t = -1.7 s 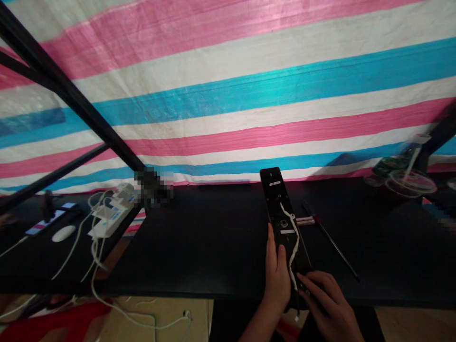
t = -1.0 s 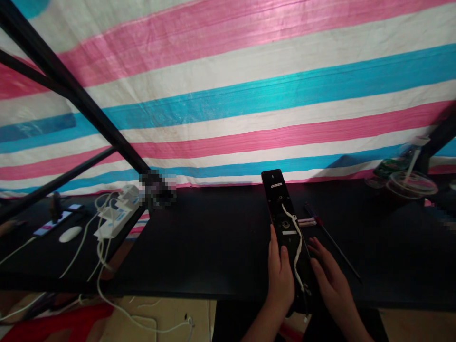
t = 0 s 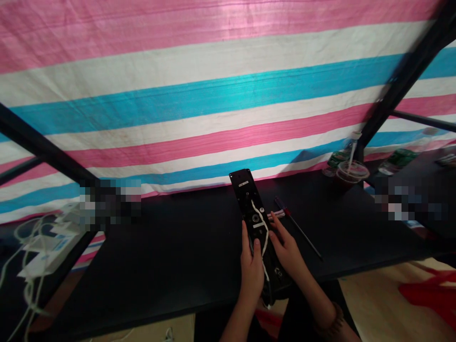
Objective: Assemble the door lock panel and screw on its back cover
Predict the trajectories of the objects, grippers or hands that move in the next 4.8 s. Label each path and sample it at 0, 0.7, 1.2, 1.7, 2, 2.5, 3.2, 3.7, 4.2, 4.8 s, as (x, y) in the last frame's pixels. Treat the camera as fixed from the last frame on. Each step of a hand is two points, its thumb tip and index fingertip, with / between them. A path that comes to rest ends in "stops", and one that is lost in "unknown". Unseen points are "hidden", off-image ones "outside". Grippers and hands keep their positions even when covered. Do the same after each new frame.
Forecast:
long screwdriver with red and clear handle: (297, 228) (297, 228) (297, 228) (297, 228) (296, 224) (305, 221) (337, 269) (338, 296) (327, 303) (331, 267)
left hand: (255, 238)/(243, 223) (251, 236)/(247, 227) (247, 227)/(248, 228) (241, 201)/(238, 198) (216, 217)/(215, 214) (228, 235)/(231, 231) (237, 248)/(233, 247) (240, 246)/(238, 243) (237, 247)/(236, 244) (239, 245)/(237, 247)
right hand: (271, 231)/(271, 214) (270, 240)/(267, 225) (268, 246)/(266, 229) (277, 248)/(277, 231) (300, 225)/(303, 220) (299, 217)/(301, 223) (309, 266)/(308, 262) (309, 292)/(306, 288) (305, 295)/(301, 291) (307, 266)/(303, 263)

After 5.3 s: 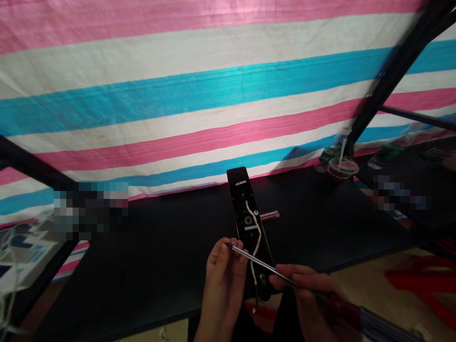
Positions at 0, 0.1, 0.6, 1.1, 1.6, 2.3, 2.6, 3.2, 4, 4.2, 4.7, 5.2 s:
long screwdriver with red and clear handle: (324, 298) (325, 298) (328, 271) (290, 168) (268, 154) (257, 148) (259, 149) (252, 148) (247, 148) (249, 147) (248, 147) (251, 145)
small dark screw: (227, 245) (229, 246) (235, 253) hidden hidden hidden hidden hidden hidden hidden hidden hidden
left hand: (225, 244)/(227, 242) (227, 246)/(228, 244) (233, 254)/(230, 251) (248, 241)/(236, 225) (245, 245)/(237, 227) stops
right hand: (302, 291)/(297, 284) (303, 289)/(297, 283) (312, 266)/(307, 263) (275, 167)/(271, 172) (256, 156)/(256, 161) (248, 151)/(249, 155) (249, 152)/(251, 156) (241, 154)/(244, 155) (238, 155)/(241, 160) (240, 153)/(241, 159) (240, 156)/(242, 157) (242, 155)/(245, 156)

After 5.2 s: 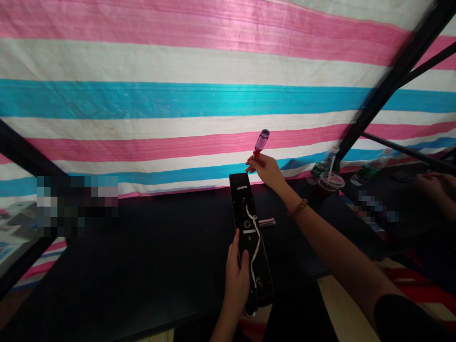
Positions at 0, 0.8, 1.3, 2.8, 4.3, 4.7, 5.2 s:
long screwdriver with red and clear handle: (256, 153) (259, 154) (259, 157) (260, 157) (299, 266) (305, 264) (326, 275)
small dark screw: hidden hidden hidden hidden (238, 268) (241, 266) (248, 279)
left hand: (243, 248)/(238, 231) (245, 249)/(239, 231) (244, 248)/(238, 231) (244, 250)/(236, 230) (240, 265)/(235, 267) (243, 269)/(239, 271) (245, 279)/(242, 281)
right hand: (247, 160)/(249, 162) (246, 159)/(251, 158) (248, 161)/(249, 167) (248, 159)/(250, 168) (293, 263)/(280, 264) (295, 261)/(282, 265) (312, 278)/(295, 283)

